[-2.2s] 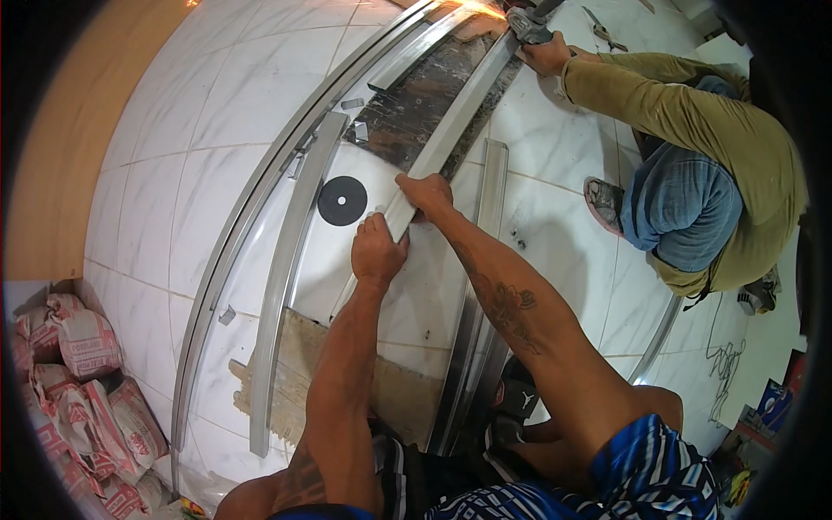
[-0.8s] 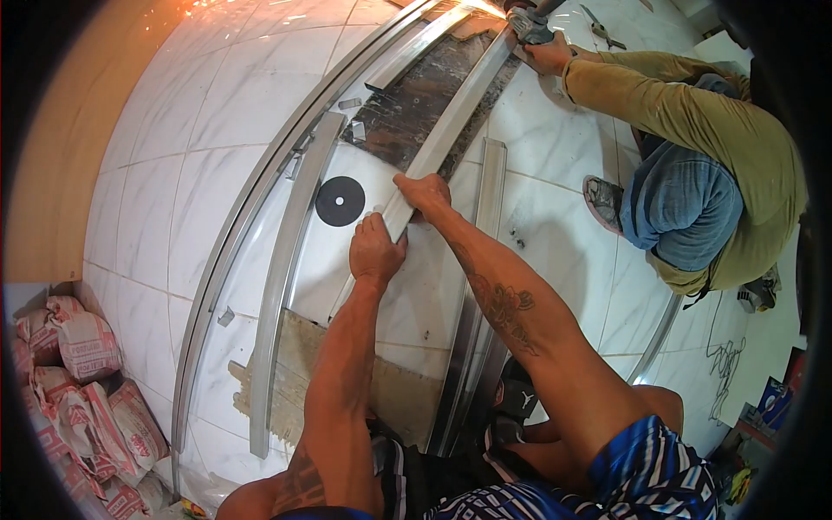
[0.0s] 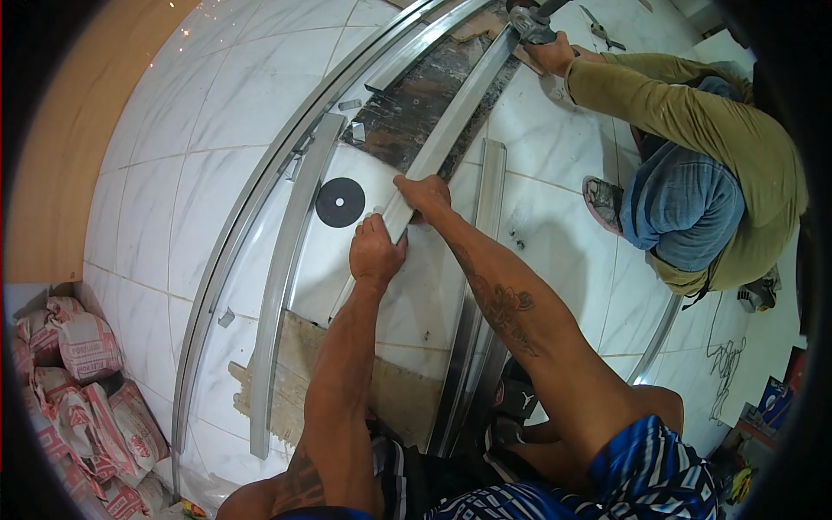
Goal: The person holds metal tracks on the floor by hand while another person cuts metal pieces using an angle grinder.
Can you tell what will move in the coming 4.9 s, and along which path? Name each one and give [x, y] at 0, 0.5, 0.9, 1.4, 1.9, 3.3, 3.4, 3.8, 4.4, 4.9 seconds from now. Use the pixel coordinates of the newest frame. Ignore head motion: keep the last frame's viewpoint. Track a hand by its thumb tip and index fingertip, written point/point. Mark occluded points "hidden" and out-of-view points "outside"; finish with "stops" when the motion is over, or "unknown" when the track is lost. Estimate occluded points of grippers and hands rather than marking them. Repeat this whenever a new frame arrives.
left hand: [404, 235]/[380, 218] [403, 235]/[381, 220] [403, 235]/[381, 222] [403, 235]/[381, 220] [404, 235]/[380, 218] [382, 241]/[367, 223] [383, 240]/[368, 222] [385, 238]/[369, 224] stops
right hand: [396, 183]/[411, 194] [396, 182]/[410, 193] [396, 182]/[410, 194] [397, 183]/[413, 192] [397, 182]/[411, 193] [392, 188]/[397, 203] [391, 189]/[396, 203] [389, 186]/[393, 196] stops

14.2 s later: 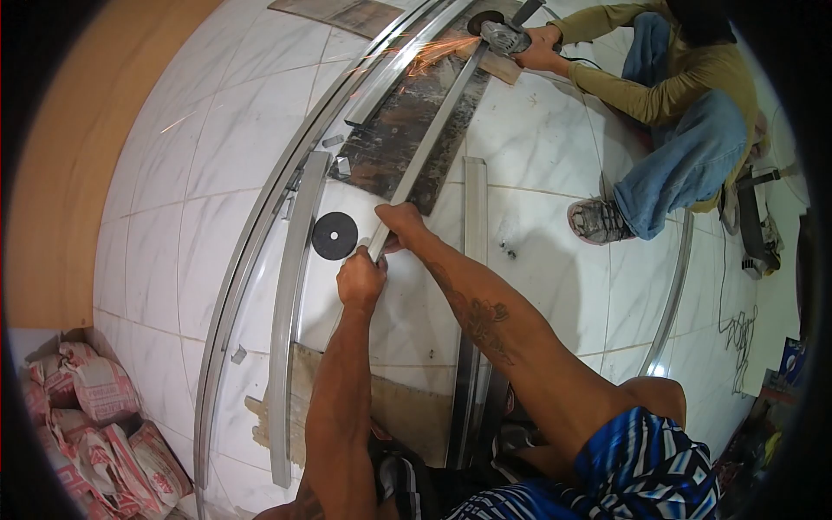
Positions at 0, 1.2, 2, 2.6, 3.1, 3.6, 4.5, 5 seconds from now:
long silver metal track: [404, 187] [405, 187] [405, 186] [406, 186] [408, 190] [412, 193] [421, 197] [422, 195]
left hand: [381, 261]/[365, 257] [382, 261]/[365, 256] [381, 261]/[365, 256] [382, 262]/[365, 259] [390, 263]/[368, 254] [401, 265]/[378, 253] [408, 258]/[391, 261] [406, 260]/[392, 263]
right hand: [378, 213]/[380, 221] [377, 211]/[380, 222] [379, 214]/[380, 222] [379, 213]/[380, 221] [382, 212]/[383, 220] [383, 211]/[390, 220] [402, 215]/[396, 228] [401, 214]/[396, 230]

